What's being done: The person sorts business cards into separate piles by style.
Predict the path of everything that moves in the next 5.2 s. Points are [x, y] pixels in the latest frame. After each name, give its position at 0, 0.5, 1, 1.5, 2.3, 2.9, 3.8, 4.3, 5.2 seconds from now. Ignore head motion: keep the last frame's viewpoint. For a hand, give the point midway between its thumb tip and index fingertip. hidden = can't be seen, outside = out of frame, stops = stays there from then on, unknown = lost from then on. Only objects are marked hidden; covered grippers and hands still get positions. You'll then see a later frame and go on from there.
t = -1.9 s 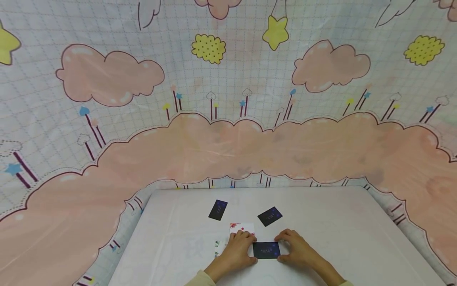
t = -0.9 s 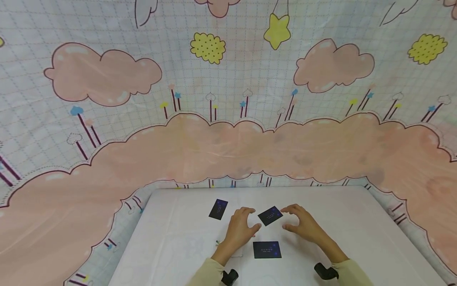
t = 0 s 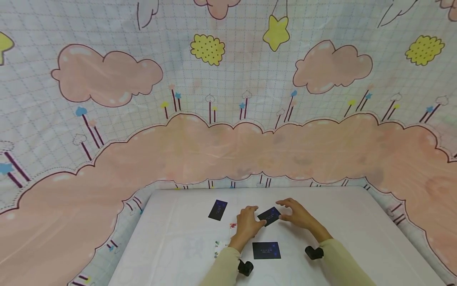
dark blue business card: [269, 216] [270, 218] [270, 218] [269, 216] [270, 218] [272, 220] [274, 215] [276, 215] [275, 230]
left hand: [257, 214] [258, 218] [259, 221] [259, 220] [259, 221] [261, 222] [262, 216] [263, 216] [259, 231]
right hand: [273, 209] [272, 212] [271, 213] [271, 214] [273, 216] [274, 218] [275, 217] [277, 215] [278, 231]

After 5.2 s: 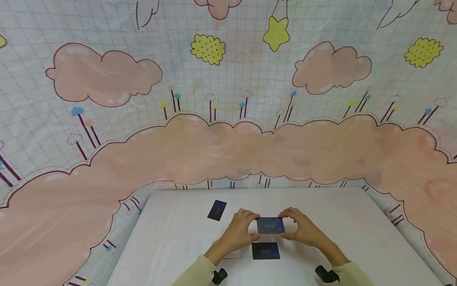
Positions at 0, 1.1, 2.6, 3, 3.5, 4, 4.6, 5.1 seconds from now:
dark blue business card: [271, 226] [266, 248] [265, 249] stops
left hand: [256, 226] [252, 248] [250, 249] [243, 239] [226, 226] [211, 216] [208, 215] [209, 212]
right hand: [274, 227] [270, 248] [268, 248] [269, 238] [268, 223] [252, 210] [234, 203] [227, 202]

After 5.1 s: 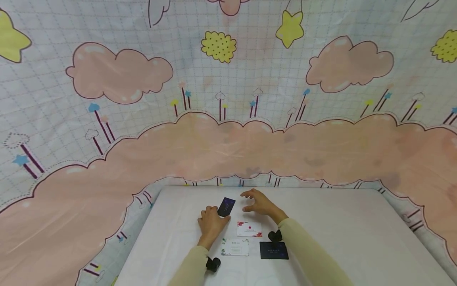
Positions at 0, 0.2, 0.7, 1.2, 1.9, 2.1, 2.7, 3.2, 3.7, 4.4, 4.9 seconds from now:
dark blue business card: [226, 207] [227, 207] [226, 208] [226, 209] [228, 209] [229, 208] [230, 205] [230, 204] [232, 202] [242, 203] [251, 207]
left hand: [219, 212] [219, 213] [218, 213] [217, 214] [218, 213] [219, 212] [220, 208] [220, 207] [221, 205] [230, 206] [239, 210]
right hand: [237, 202] [234, 202] [229, 204] [228, 205] [228, 204] [229, 204] [229, 202] [230, 203] [233, 200] [243, 201] [253, 206]

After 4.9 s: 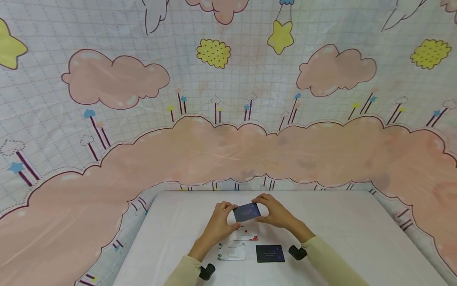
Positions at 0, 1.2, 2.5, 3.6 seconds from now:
dark blue business card: [246, 212] [267, 236] [270, 250] [271, 251]
left hand: [234, 215] [254, 239] [256, 252] [254, 247]
right hand: [249, 210] [271, 237] [273, 251] [273, 249]

